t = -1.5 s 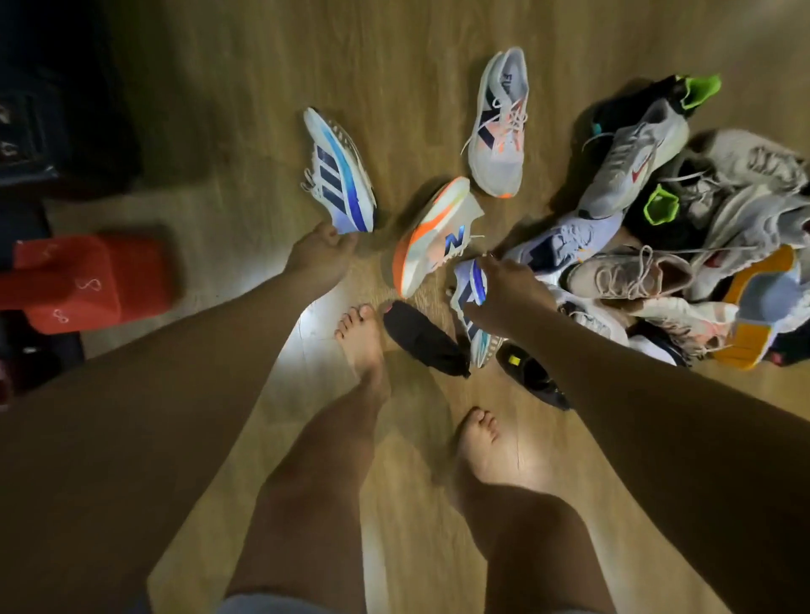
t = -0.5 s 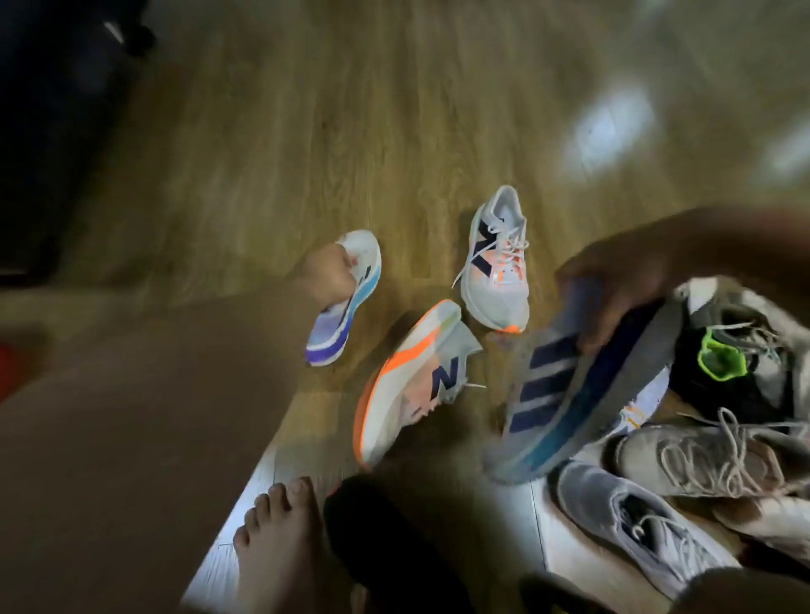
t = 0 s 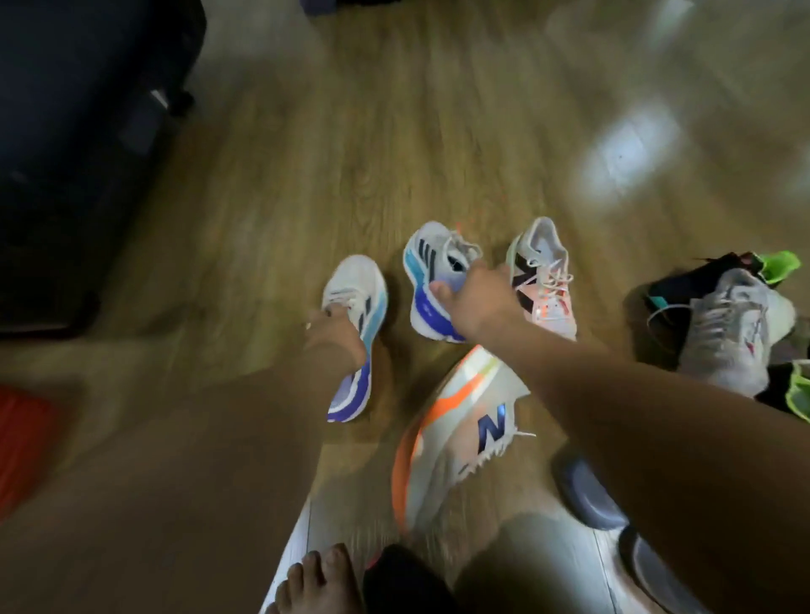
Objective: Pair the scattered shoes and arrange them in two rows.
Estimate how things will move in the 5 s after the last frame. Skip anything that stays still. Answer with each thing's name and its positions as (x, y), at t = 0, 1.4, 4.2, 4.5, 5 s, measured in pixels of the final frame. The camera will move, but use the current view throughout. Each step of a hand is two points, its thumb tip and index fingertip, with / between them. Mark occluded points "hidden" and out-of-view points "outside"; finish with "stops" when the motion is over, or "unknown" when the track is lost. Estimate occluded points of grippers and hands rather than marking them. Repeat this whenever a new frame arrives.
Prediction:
white and blue Adidas running shoe: (439, 279) (389, 318) stops
white and orange New Balance shoe: (456, 430) (473, 412) (566, 434) (571, 436) (532, 430)
left hand: (356, 341)/(334, 307) (502, 296)/(502, 298) (566, 405)/(559, 412) (553, 395)/(535, 409) (572, 415)/(560, 387)
right hand: (434, 281)/(469, 277) (473, 377)/(495, 370) outside outside outside

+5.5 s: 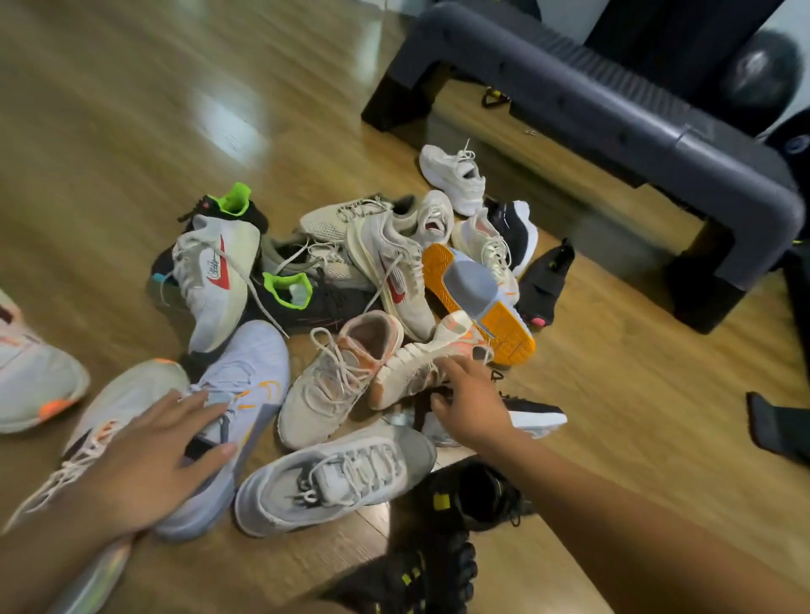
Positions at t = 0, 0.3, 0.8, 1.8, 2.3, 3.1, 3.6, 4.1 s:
beige and peach sneaker: (337, 377) (337, 377) (337, 377) (337, 377) (328, 359) outside outside outside
beige and peach sneaker: (430, 358) (425, 358) (429, 368) (406, 374) (368, 416) outside outside outside
lavender Nike trainer with orange swoosh: (230, 418) (230, 418) (230, 418) (214, 423) (166, 447) (34, 537) stops
light grey laced sneaker: (335, 479) (335, 479) (324, 482) (256, 581) stops
left hand: (236, 440)/(230, 402) (200, 459)/(206, 411) (155, 523)/(163, 447) (165, 521)/(170, 442) (135, 521)/(144, 469) outside outside outside
right hand: (434, 394)/(436, 356) (409, 402)/(402, 375) (363, 468)/(355, 431) (403, 361)/(411, 330) (354, 361)/(362, 355) outside outside outside

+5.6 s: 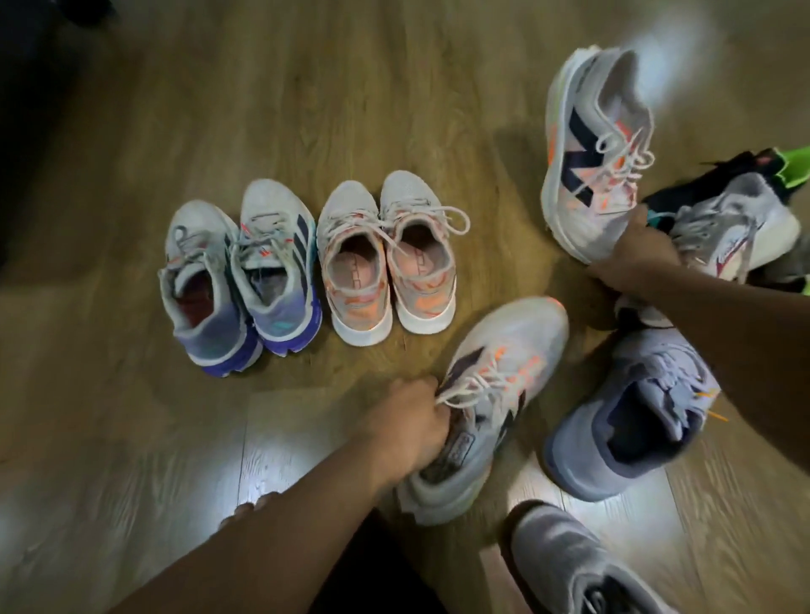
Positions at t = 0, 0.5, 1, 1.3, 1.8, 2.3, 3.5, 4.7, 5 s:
white and orange New Balance shoe: (487, 403) (505, 264) (485, 253) (483, 246) (471, 227) (473, 227) (473, 238) (475, 216) (468, 228)
white and orange New Balance shoe: (597, 154) (647, 166) (647, 166) (641, 164) (636, 140) (647, 124) (527, 150) (539, 232) (534, 235)
white Nike shoe with red swoosh: (721, 243) (721, 243) (721, 243) (721, 243) (721, 243) (721, 243) (721, 243) (721, 243) (768, 273)
left hand: (445, 393)/(439, 401) (492, 251)/(486, 264) (461, 236)/(447, 239) (453, 235)/(438, 228) (437, 226)/(423, 222) (437, 227)/(421, 213) (431, 235)/(423, 216) (563, 305)/(562, 231) (568, 307)/(538, 259)
right hand: (586, 264)/(647, 206) (585, 287)/(592, 273) (676, 315)/(682, 313) (572, 248)/(570, 188) (559, 191)/(554, 191) (612, 204)/(625, 152) (557, 215)/(578, 146) (579, 242)/(563, 229) (735, 332)/(752, 259)

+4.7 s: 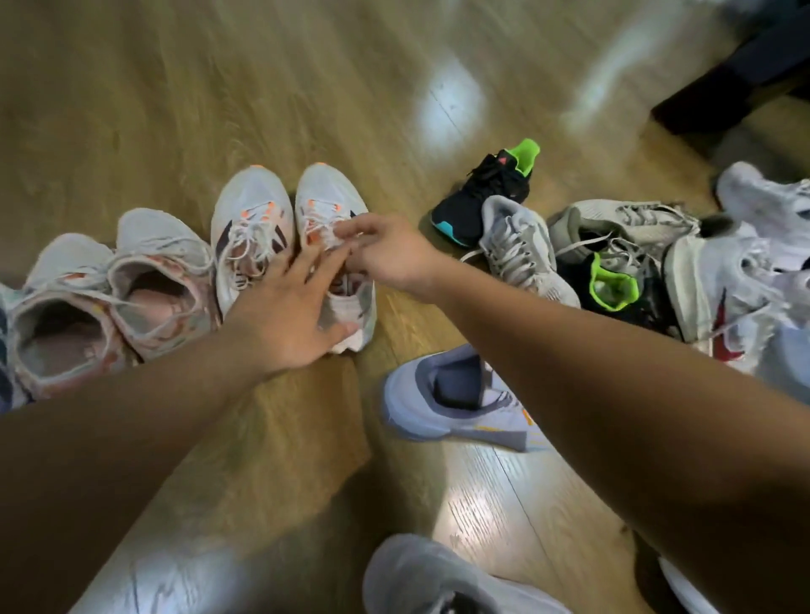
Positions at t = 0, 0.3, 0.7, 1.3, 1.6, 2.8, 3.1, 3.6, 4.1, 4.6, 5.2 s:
lavender Nike trainer with orange swoosh: (466, 403) (466, 403) (466, 403) (488, 481) (469, 457) (497, 515) stops
white Nike shoe with red swoosh: (525, 257) (521, 252) (535, 287) (531, 357) (553, 318) (522, 425) stops
black sneaker with neon green collar: (618, 291) (618, 291) (618, 291) (618, 291) (598, 287) (486, 263) (418, 260) (424, 267) (412, 259) (416, 240) (416, 240)
left hand: (357, 321)/(341, 247) (364, 321)/(334, 279) (364, 328)/(335, 286) (461, 382)/(467, 371) (428, 403)/(410, 389) (431, 428)/(469, 387) (430, 430)/(466, 388) (429, 434)/(464, 386) (426, 426)/(467, 369) (420, 445)/(464, 372) (418, 441)/(466, 372)
right hand: (353, 256)/(334, 245) (513, 306)/(506, 242) (542, 294)/(535, 276) (542, 372)/(541, 327) (551, 354)/(564, 340) (469, 219)/(490, 229) (472, 270)/(469, 256) (437, 292)/(430, 275) (430, 242)/(433, 251) (467, 229)/(460, 217) (512, 220)/(515, 200)

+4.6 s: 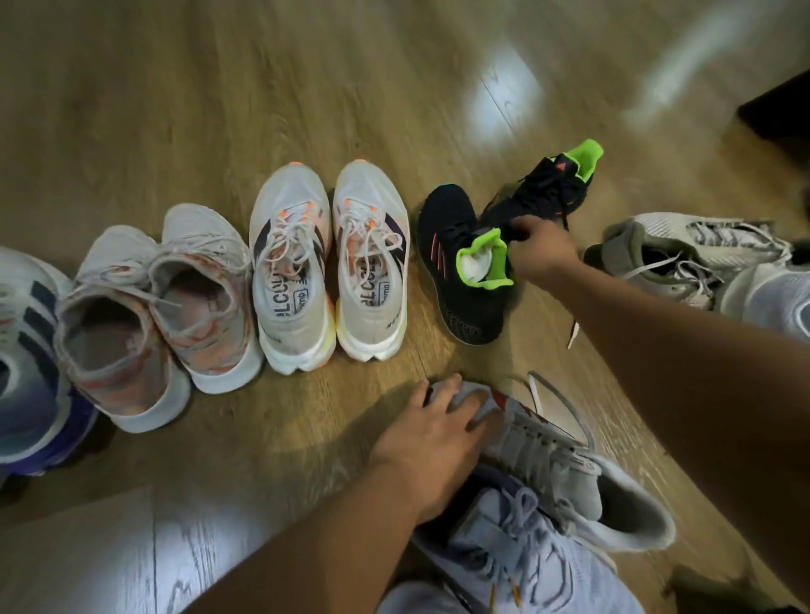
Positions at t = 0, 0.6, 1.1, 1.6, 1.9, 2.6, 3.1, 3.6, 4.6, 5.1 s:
white Nike shoe with red swoosh: (772, 301) (772, 301) (772, 301) (772, 301) (772, 301) (772, 301) (772, 301) (794, 420) (723, 410) (724, 439)
black sneaker with neon green collar: (542, 192) (542, 206) (541, 212) (516, 232) (509, 232) (516, 243) stops
cream knit sneaker with olive heel: (658, 266) (658, 266) (658, 266) (658, 266) (658, 266) (614, 326) (567, 332) (567, 332) (607, 336) (682, 336)
left hand: (445, 473)/(500, 400) (444, 468)/(502, 400) (447, 461)/(503, 402) (457, 449)/(505, 400) (459, 446)/(511, 398) (420, 478)/(476, 423) (450, 449)/(481, 417) (438, 454)/(480, 413) (439, 451)/(490, 403) (435, 468)/(469, 461)
right hand: (516, 241)/(508, 227) (567, 233)/(573, 211) (560, 192)/(576, 203) (465, 256)/(495, 232) (513, 231)/(527, 216) (550, 333)/(558, 304) (683, 309)/(694, 290) (768, 366)/(771, 375) (622, 364)/(640, 317) (761, 394)/outside

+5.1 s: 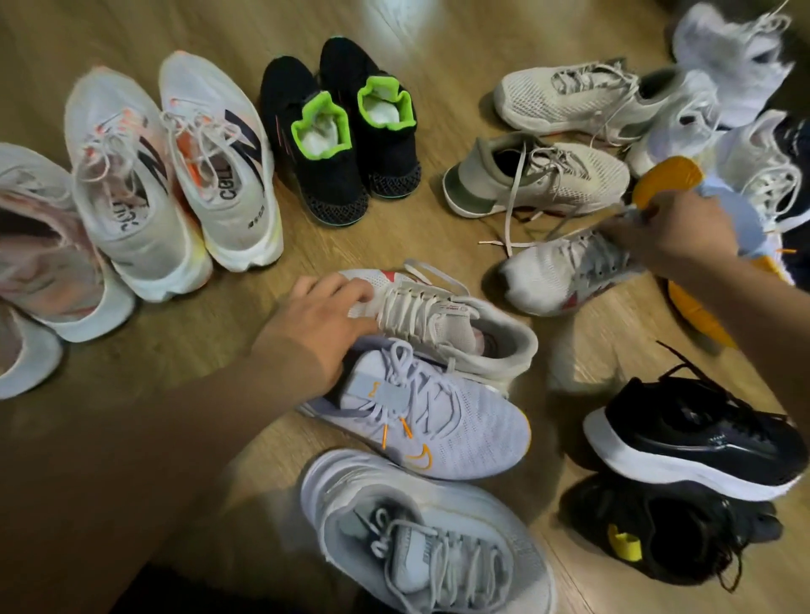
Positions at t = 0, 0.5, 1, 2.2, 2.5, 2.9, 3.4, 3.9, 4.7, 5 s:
lavender Nike trainer with orange swoosh: (415, 411) (415, 411) (415, 411) (415, 411) (368, 459) (365, 458) (374, 451) stops
white Nike shoe with red swoosh: (437, 324) (439, 263) (427, 250) (449, 328) (402, 297) (400, 297) (405, 316) stops
white Nike shoe with red swoosh: (582, 266) (639, 239) (483, 298) (474, 256) (446, 233) (435, 236) (470, 281) stops
left hand: (332, 352)/(364, 339) (348, 344)/(405, 287) (355, 349)/(405, 286) (345, 390)/(333, 356) (339, 438)/(335, 398) (332, 444)/(331, 410) outside/(266, 541) outside outside outside
right hand: (607, 218)/(654, 239) (688, 210)/(716, 189) (496, 258)/(499, 196) (497, 318)/(529, 327) (451, 290)/(483, 317) (450, 294)/(480, 307) (448, 538)/(464, 478) outside outside outside

